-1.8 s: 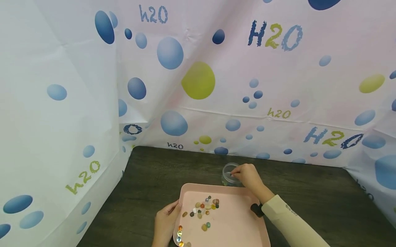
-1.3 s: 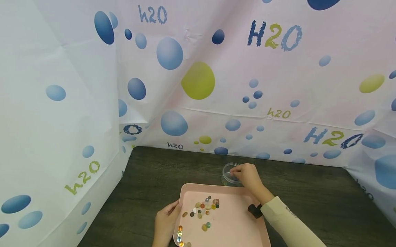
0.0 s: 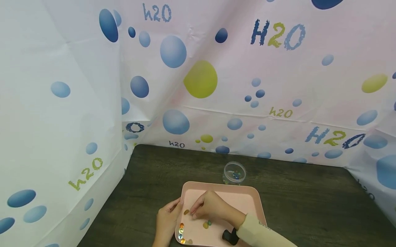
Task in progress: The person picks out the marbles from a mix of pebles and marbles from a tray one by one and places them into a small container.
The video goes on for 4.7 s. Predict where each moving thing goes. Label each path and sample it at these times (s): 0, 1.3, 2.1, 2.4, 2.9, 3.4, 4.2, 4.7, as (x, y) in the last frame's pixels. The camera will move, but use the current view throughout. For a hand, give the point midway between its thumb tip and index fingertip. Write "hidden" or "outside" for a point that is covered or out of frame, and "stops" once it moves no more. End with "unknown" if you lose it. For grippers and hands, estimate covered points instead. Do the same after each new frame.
red-orange glass marble: (182, 225) (182, 224) (220, 186) (228, 181) (236, 174) (236, 170) (234, 172) hidden
right hand: (191, 216) (183, 224) (221, 185) (229, 180) (238, 172) (237, 168) (233, 172) (228, 173)

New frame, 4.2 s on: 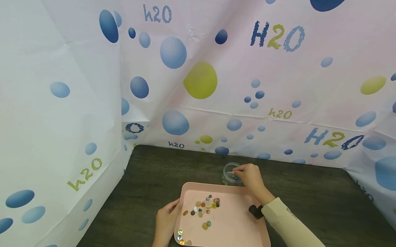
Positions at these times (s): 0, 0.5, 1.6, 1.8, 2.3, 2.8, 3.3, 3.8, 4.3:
yellow-green glass marble: (180, 232) (180, 232) (180, 232) (180, 232) (180, 232) (180, 232) (181, 232) (195, 206) (224, 181)
right hand: (232, 172) (227, 174) (185, 221) (183, 225) (179, 230) (180, 232) (179, 232) (195, 205) (223, 181)

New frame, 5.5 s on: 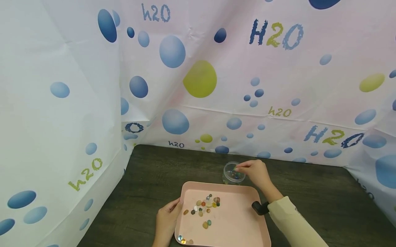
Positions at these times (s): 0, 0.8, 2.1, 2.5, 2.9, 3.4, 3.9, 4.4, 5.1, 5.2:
blue glass marble: (180, 237) (180, 237) (180, 237) (180, 237) (180, 237) (180, 237) (181, 237) (194, 206) (220, 180) (224, 177)
right hand: (236, 168) (232, 174) (200, 199) (191, 215) (184, 229) (180, 236) (179, 237) (193, 206) (222, 179) (225, 177)

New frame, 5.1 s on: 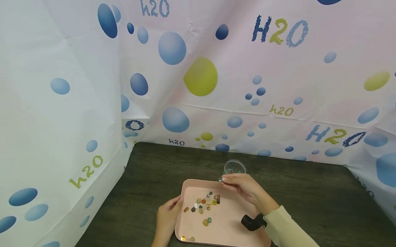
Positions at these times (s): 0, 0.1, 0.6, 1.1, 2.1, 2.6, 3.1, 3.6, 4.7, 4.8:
blue glass marble: (221, 179) (224, 176) (237, 170) (234, 171) hidden hidden hidden hidden hidden hidden
amber glass marble: (183, 238) (183, 238) (183, 238) (183, 238) (183, 238) (183, 238) (183, 238) (182, 238) (214, 189) (218, 188)
right hand: (222, 178) (225, 175) (237, 169) (234, 170) (203, 206) (187, 233) (181, 238) (181, 239) (214, 189) (217, 186)

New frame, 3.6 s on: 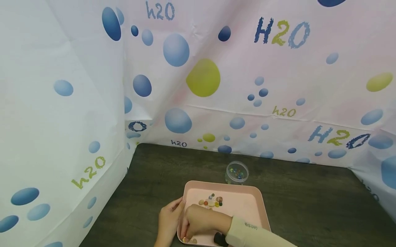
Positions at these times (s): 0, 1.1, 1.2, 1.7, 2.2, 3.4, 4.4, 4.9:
amber glass marble: (185, 239) (217, 191) (221, 189) (234, 175) (238, 169) hidden hidden hidden
right hand: (183, 241) (216, 190) (220, 187) (234, 175) (237, 169) (219, 189) (196, 239) (196, 242)

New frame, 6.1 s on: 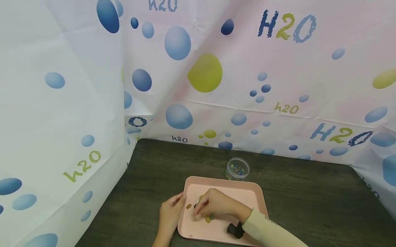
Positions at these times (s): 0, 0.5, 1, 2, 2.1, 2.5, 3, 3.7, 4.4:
small translucent pinkish pebble: (191, 236) (191, 236) (191, 236) (191, 236) (191, 236) (191, 235) (196, 210) (209, 194) (216, 192)
right hand: (196, 217) (198, 215) (199, 215) (191, 237) (191, 238) (191, 238) (194, 211) (212, 193) (217, 192)

